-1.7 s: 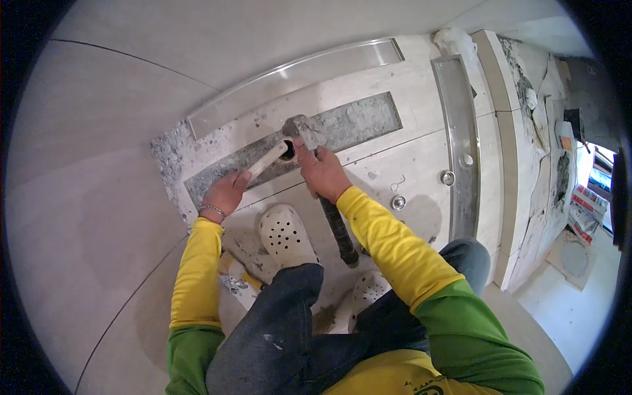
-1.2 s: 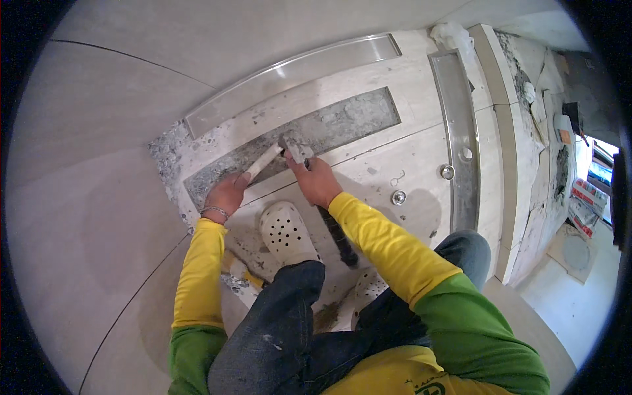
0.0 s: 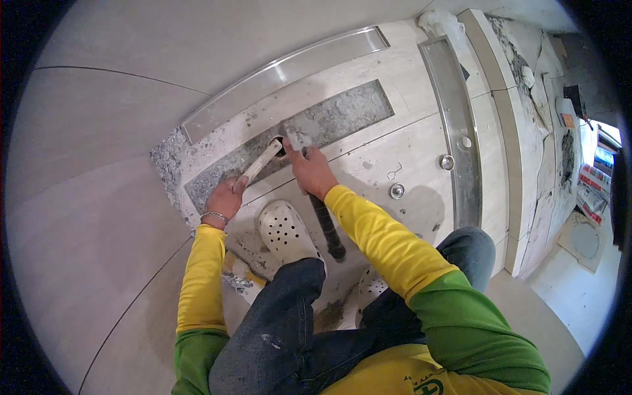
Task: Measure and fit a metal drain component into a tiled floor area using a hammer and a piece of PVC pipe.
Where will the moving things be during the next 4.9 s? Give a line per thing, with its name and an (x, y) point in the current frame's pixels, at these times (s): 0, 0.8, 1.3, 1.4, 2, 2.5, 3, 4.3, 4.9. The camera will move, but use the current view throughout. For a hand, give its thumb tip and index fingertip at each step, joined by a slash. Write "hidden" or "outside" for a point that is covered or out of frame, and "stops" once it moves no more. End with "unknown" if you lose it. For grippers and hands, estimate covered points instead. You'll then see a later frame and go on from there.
claw hammer with black handle: (316, 193) (376, 193) (409, 179) (400, 177) (406, 181) (409, 178) (407, 176) (399, 176) (341, 176)
white PVC pipe piece: (254, 169) (254, 164) (261, 161) (251, 167) (275, 163) (270, 155) (270, 150) (275, 122) (305, 128)
left hand: (248, 173)/(239, 182) (248, 169)/(240, 177) (240, 175)/(246, 188) (241, 178)/(243, 189) (266, 170)/(261, 180) (256, 162)/(253, 162) (263, 154)/(257, 158) (289, 130)/(279, 116) (306, 141)/(297, 121)
right hand: (293, 141)/(300, 155) (376, 149)/(380, 153) (406, 131)/(402, 145) (403, 132)/(402, 145) (408, 136)/(411, 150) (408, 136)/(411, 149) (406, 133)/(409, 146) (396, 124)/(400, 143) (299, 127)/(316, 153)

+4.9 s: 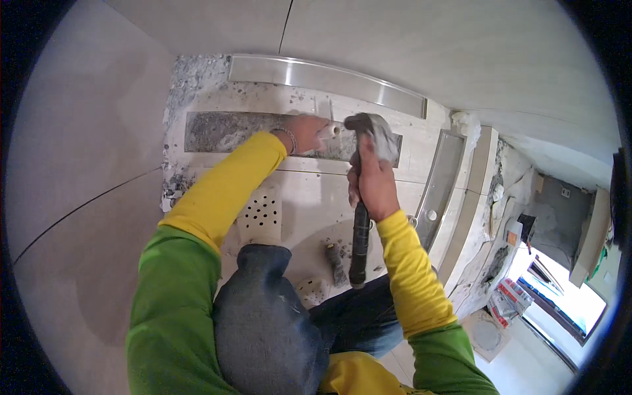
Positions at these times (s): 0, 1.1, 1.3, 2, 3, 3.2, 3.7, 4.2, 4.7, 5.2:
claw hammer with black handle: (365, 193) (353, 181) (374, 167) (376, 152) (373, 233) (380, 235) (378, 231) (392, 226) (359, 183) (342, 165)
white PVC pipe piece: (326, 134) (295, 126) (301, 115) (309, 120) (274, 173) (313, 246) (309, 234) (316, 230) (309, 217) (309, 220)
left hand: (322, 146)/(322, 124) (303, 142)/(298, 127) (310, 126)/(305, 113) (318, 132)/(314, 116) (287, 182)/(286, 171) (320, 256)/(322, 244) (314, 246)/(320, 234) (317, 246)/(320, 228) (319, 235)/(330, 224) (311, 234)/(319, 225)
right hand: (362, 139)/(351, 163) (340, 150)/(332, 155) (362, 139)/(353, 147) (342, 165)/(342, 137) (379, 194)/(382, 204) (385, 204)/(395, 213) (385, 205)/(394, 211) (393, 211)/(394, 217) (351, 167)/(356, 175) (328, 155)/(346, 155)

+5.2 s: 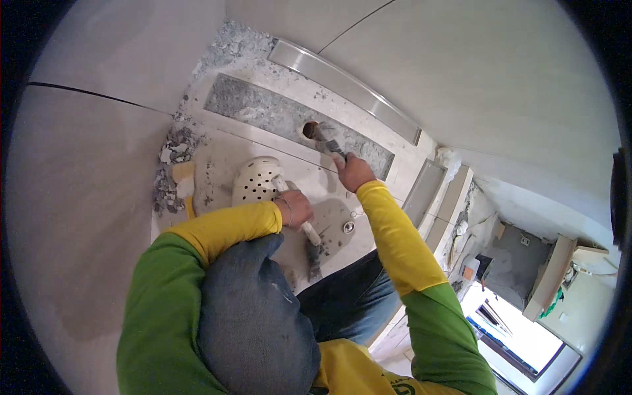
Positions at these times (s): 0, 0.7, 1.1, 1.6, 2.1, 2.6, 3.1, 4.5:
claw hammer with black handle: (342, 164) (347, 158) (351, 165) (355, 164) (335, 162) (339, 159) (333, 165) (333, 169)
right hand: (334, 151)/(346, 157) (330, 145)/(342, 147) (333, 147)/(347, 154) (339, 139)/(349, 153) (323, 143)/(334, 153) (328, 142)/(335, 153) (325, 144)/(331, 160) (327, 145)/(330, 159)

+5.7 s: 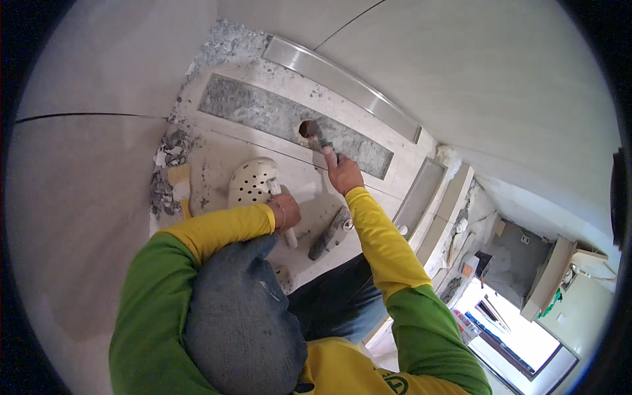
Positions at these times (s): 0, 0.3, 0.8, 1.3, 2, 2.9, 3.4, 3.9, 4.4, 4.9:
claw hammer with black handle: (336, 166) (338, 168) (340, 168) (336, 157) (341, 161) (334, 175) (333, 170) (350, 159) (342, 162) (342, 169)
right hand: (326, 148)/(338, 161) (322, 155)/(337, 162) (319, 167)/(338, 160) (322, 153)/(341, 156) (324, 160)/(342, 160) (322, 167)/(336, 168) (319, 167)/(335, 163) (327, 161)/(345, 155) (325, 156)/(341, 158) (328, 165)/(340, 162)

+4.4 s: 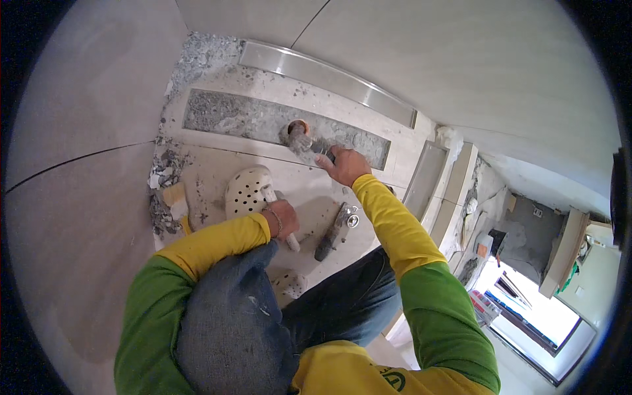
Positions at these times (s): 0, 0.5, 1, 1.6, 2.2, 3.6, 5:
claw hammer with black handle: (336, 158) (336, 165) (336, 158) (347, 161) (380, 190) (354, 236) (361, 240)
white PVC pipe piece: (281, 217) (280, 218) (282, 218) (283, 217) (304, 218) stops
long steel drain tray with round outlet hole: (422, 189) (422, 189) (422, 189) (422, 189) (422, 189) (422, 189) (368, 162)
left hand: (279, 231)/(283, 226) (280, 232)/(285, 226) (279, 231)/(282, 224) (282, 230)/(284, 225) (312, 204)/(313, 202) (341, 172)/(342, 160) (262, 89)/(258, 80)
right hand: (317, 155)/(335, 153) (321, 163)/(334, 157) (325, 147)/(337, 154) (335, 146)/(343, 157) (378, 173)/(377, 185) (368, 214)/(366, 228) (393, 174)/(394, 164)

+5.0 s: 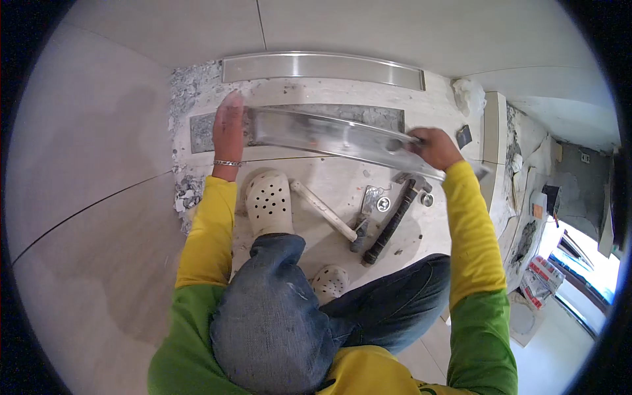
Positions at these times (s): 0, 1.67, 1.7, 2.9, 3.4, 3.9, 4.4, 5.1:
long steel drain tray with round outlet hole: (351, 138) (297, 125) (299, 125) (306, 123) (295, 125) (292, 125) (300, 124) (297, 125)
left hand: (243, 100)/(242, 93) (224, 120)/(220, 113) (224, 120)/(221, 114) (222, 118)/(226, 116) (234, 129)/(228, 111) (244, 128)/(229, 108) (284, 144)/(272, 106) (282, 141)/(268, 105)
right hand: (410, 145)/(410, 135) (355, 132)/(364, 116) (359, 136)/(368, 121) (369, 139)/(375, 136) (372, 140)/(379, 138) (370, 140)/(378, 138) (371, 140)/(379, 124) (368, 142)/(374, 125)

